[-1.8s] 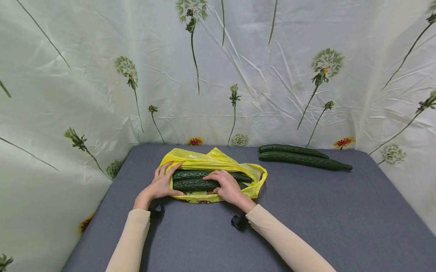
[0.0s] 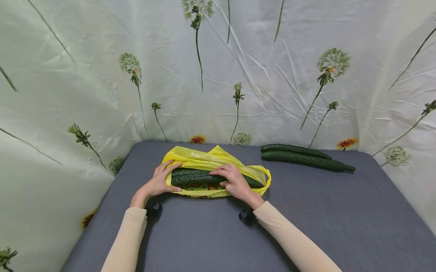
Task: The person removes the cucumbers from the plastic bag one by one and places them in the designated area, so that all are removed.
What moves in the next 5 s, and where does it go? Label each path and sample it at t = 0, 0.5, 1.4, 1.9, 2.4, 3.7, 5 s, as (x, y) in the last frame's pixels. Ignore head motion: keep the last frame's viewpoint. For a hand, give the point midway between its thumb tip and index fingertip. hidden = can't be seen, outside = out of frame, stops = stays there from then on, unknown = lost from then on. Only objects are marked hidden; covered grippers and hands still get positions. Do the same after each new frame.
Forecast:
long green cucumber: (216, 178) (214, 177) (217, 174) (218, 172) (217, 173) (238, 175) (256, 173)
right hand: (213, 178) (209, 177) (211, 173) (213, 171) (211, 171) (236, 174) (253, 174)

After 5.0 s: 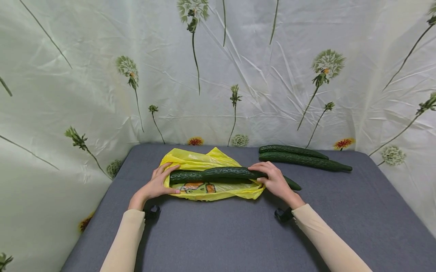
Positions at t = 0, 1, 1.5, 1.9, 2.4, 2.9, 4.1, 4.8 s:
long green cucumber: (253, 174) (267, 172) (274, 171) (280, 170) (289, 169) (298, 169) (308, 168) (308, 166)
right hand: (251, 175) (264, 174) (271, 173) (278, 172) (287, 171) (295, 171) (305, 170) (307, 167)

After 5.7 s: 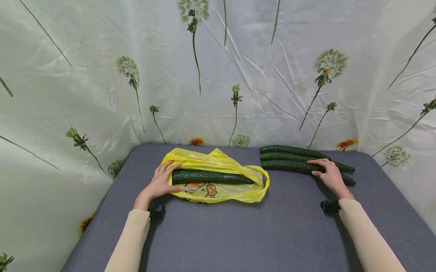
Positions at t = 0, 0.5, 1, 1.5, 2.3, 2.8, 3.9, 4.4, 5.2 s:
right hand: (311, 168) (308, 166) (273, 164) (242, 178) (236, 181) (236, 173) (241, 172) (242, 177) (224, 173)

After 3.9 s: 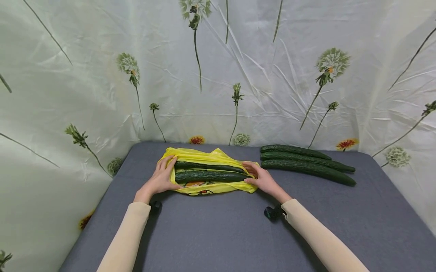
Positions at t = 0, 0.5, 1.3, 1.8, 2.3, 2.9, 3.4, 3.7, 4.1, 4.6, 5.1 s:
right hand: (241, 171) (242, 176) (224, 172) (214, 174) (209, 176) (209, 177) (208, 176) (208, 174) stops

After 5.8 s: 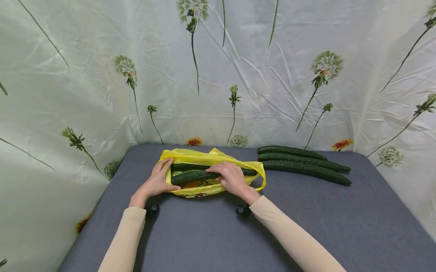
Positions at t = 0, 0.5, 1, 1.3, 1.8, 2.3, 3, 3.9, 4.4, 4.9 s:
long green cucumber: (213, 174) (215, 174) (215, 173) (213, 175) (212, 174) (213, 173) (220, 172) (239, 173) (251, 174) (260, 175)
right hand: (210, 173) (215, 173) (216, 173) (213, 174) (209, 174) (210, 172) (222, 171) (240, 174) (250, 176) (260, 178)

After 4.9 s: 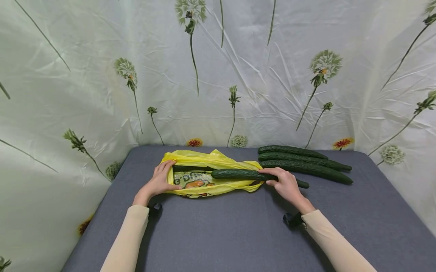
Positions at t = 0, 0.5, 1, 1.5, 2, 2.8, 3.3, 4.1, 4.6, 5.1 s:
long green cucumber: (260, 175) (269, 176) (277, 177) (286, 177) (294, 177) (304, 179) (311, 178) (315, 176) (311, 176) (310, 176)
right hand: (260, 178) (269, 178) (278, 179) (288, 180) (294, 180) (304, 181) (311, 180) (316, 178) stops

